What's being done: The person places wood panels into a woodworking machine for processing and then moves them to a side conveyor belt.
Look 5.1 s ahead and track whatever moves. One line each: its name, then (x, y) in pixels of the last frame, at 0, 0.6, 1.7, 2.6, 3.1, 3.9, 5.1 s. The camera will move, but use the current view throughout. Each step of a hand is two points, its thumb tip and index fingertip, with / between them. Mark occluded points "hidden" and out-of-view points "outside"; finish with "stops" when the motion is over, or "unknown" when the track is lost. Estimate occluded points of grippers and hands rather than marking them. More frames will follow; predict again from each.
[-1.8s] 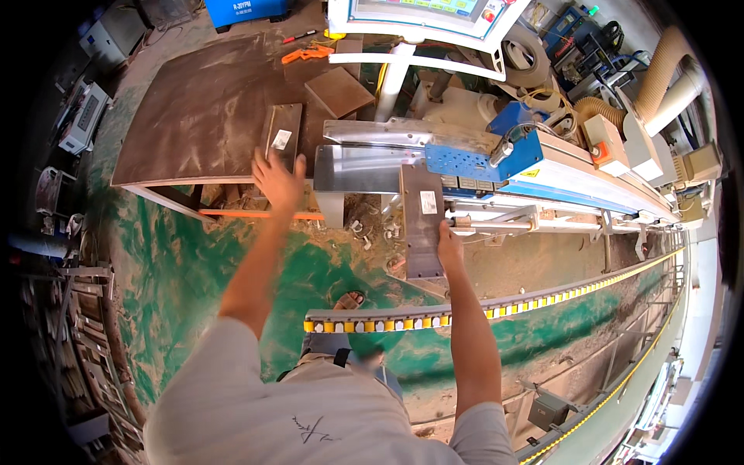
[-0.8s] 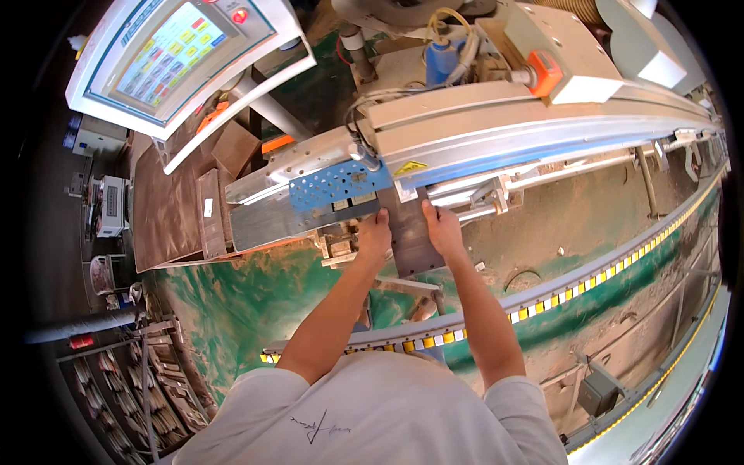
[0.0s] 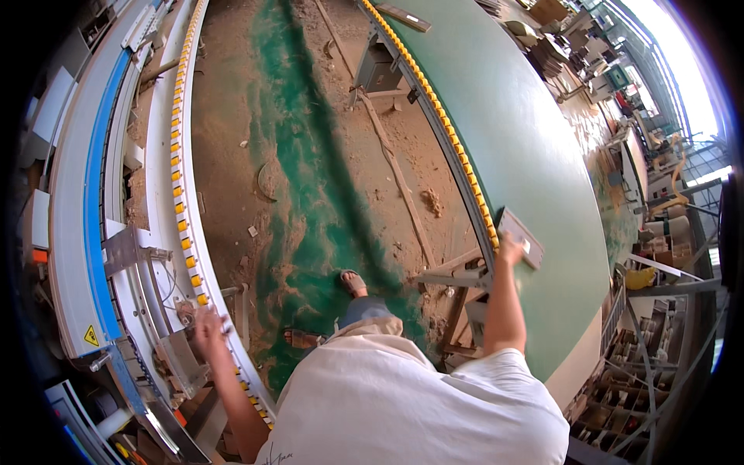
short brown grooved wood panel with white label: (520, 238) (452, 172) (144, 409) (104, 234) stops
short brown grooved wood panel with white label: (403, 17) (403, 17) hidden hidden (520, 242) (231, 330) (126, 344)
left hand: (213, 313)/(215, 308) (370, 239)/(368, 239) (165, 395)/(178, 388) (130, 308)/(132, 302) (306, 320)/(301, 311) (243, 325)/(237, 316) (145, 355)/(154, 352)
right hand: (508, 230)/(521, 239) (449, 204)/(451, 173) (149, 370)/(164, 359) (141, 241)/(150, 240) (522, 237)/(526, 250) (242, 301)/(236, 276) (131, 327)/(146, 319)

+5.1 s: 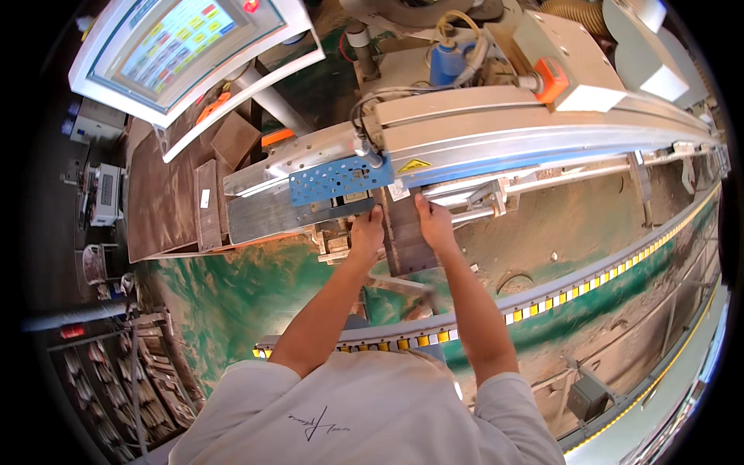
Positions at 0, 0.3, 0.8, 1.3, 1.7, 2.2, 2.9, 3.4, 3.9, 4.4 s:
short brown grooved wood panel with white label: (407, 228) (458, 222) (576, 216) (576, 216) (576, 216) (576, 216) (576, 216) (576, 216) hidden hidden
short brown grooved wood panel with white label: outside outside outside outside outside (310, 268) (381, 228) (470, 223) (581, 232) (581, 232)
left hand: (378, 205)/(380, 212) (428, 189)/(430, 198) (439, 326)/(438, 329) (422, 410)/(420, 405) (454, 444)/(462, 435) (318, 248)/(332, 253) (363, 205)/(368, 219) (442, 185)/(440, 201) (423, 372)/(428, 362) (424, 390)/(418, 387)
right hand: (417, 197)/(421, 211) (469, 184)/(468, 200) outside outside (439, 447)/(478, 451) (360, 241)/(371, 248) (403, 201)/(410, 217) (481, 189)/(482, 201) outside outside

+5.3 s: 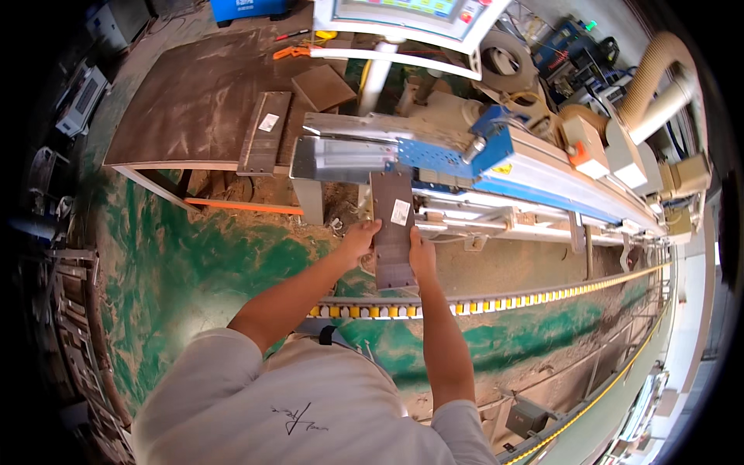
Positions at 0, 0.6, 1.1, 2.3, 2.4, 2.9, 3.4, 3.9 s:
short brown wood panel with white label: (394, 229) (408, 204) (466, 213) (564, 245) stops
wider brown grooved wood panel with white label: hidden hidden hidden outside outside (492, 442) (387, 223) (398, 173)
left hand: (381, 221)/(384, 225) (388, 188)/(383, 195) (436, 197)/(431, 206) (433, 382)/(429, 378) (439, 397)/(435, 394) (481, 431)/(477, 422) (367, 215)/(372, 219) (369, 181)/(367, 196)
right hand: (414, 229)/(412, 238) (421, 191)/(415, 210) (469, 198)/(459, 213) outside outside (463, 436)/(502, 433) (420, 228)/(416, 239) (413, 196)/(409, 214)

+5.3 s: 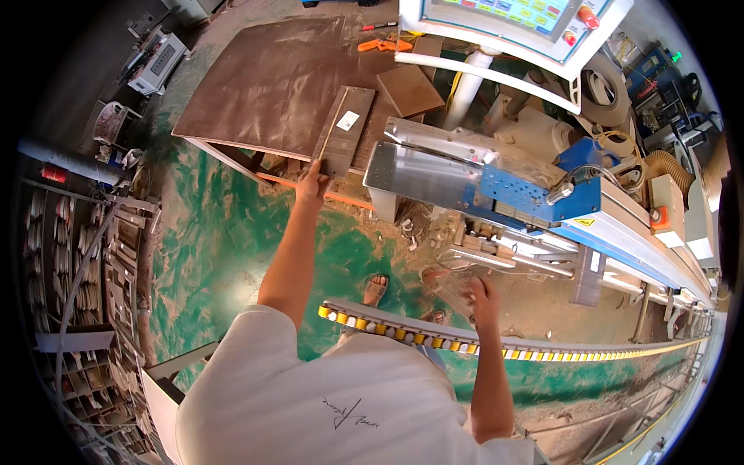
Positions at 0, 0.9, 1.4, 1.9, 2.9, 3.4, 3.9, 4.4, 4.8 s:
short brown grooved wood panel with white label: (343, 130) (466, 227) (507, 247) (546, 268) (609, 297) (633, 308) stops
short brown grooved wood panel with white label: hidden hidden hidden hidden outside outside (472, 270) (466, 246) (489, 257)
left hand: (316, 162)/(321, 165) (452, 221)/(448, 228) (485, 221)/(477, 225) (527, 235)/(517, 237) (429, 386)/(431, 381) outside (456, 268)/(457, 270) (468, 214)/(464, 222) (507, 227)/(502, 232)
right hand: (476, 280)/(471, 280) (485, 234)/(478, 248) (518, 232)/(506, 246) (555, 247)/(542, 259) (232, 448)/(233, 437) outside (490, 285)/(480, 292) (504, 226)/(494, 241) (542, 242)/(529, 254)

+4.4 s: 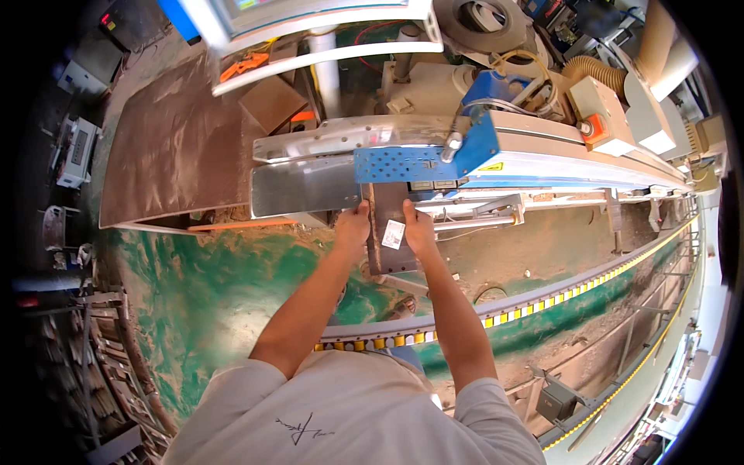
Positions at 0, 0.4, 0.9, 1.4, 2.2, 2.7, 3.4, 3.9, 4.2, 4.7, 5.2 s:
short brown grooved wood panel with white label: (392, 226) (419, 228) (609, 202) (609, 202) (609, 202) (609, 202) (609, 202) hidden hidden hidden hidden
short brown grooved wood panel with white label: hidden hidden hidden outside (451, 383) (378, 212) (439, 223) (489, 209) (588, 225) stops
left hand: (365, 203)/(367, 210) (413, 198)/(411, 204) (457, 185)/(456, 185) (403, 376)/(406, 366) (434, 397)/(436, 387) (351, 209)/(354, 216) (412, 197)/(409, 204) (459, 178)/(454, 184) (460, 326)/(454, 327) (398, 372)/(401, 357) (446, 461)/(441, 450)
right hand: (405, 201)/(406, 217) (458, 198)/(451, 215) (536, 281)/(533, 277) outside (428, 423)/(458, 417) (389, 206)/(398, 219) (453, 198)/(447, 216) (521, 200)/(516, 201) (458, 438)/(454, 435) outside outside

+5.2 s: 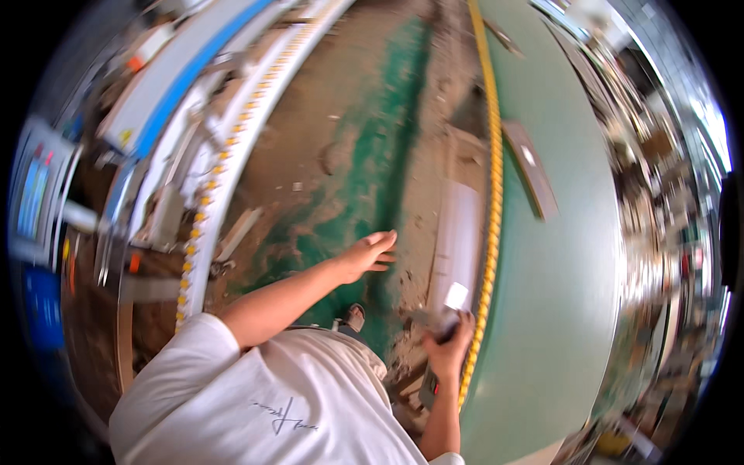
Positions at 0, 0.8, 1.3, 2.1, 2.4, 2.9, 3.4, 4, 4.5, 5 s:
long brown grooved wood panel with white label: (455, 262) (125, 220) (136, 177) (189, 131) (236, 40) stops
long wide brown grooved wood panel with white label: (529, 169) (529, 169) (529, 169) (529, 169) (529, 169) (474, 446) (513, 360) (159, 235) (134, 218) (150, 149)
left hand: (393, 233)/(393, 240) (142, 221)/(153, 221) (145, 203)/(156, 208) (161, 145)/(169, 156) (253, 206)/(263, 207) (261, 246)/(260, 243) (403, 277)/(402, 277) (157, 240)/(164, 238) (140, 231)/(149, 233) (154, 192)/(160, 195)
right hand: (431, 331)/(463, 311) (150, 196)/(167, 195) (155, 176)/(170, 183) (179, 101)/(188, 103) (405, 244)/(406, 247) (493, 434)/(476, 433) (495, 373)/(517, 369) (177, 200)/(197, 200) (157, 195)/(175, 199) (174, 152)/(190, 161)

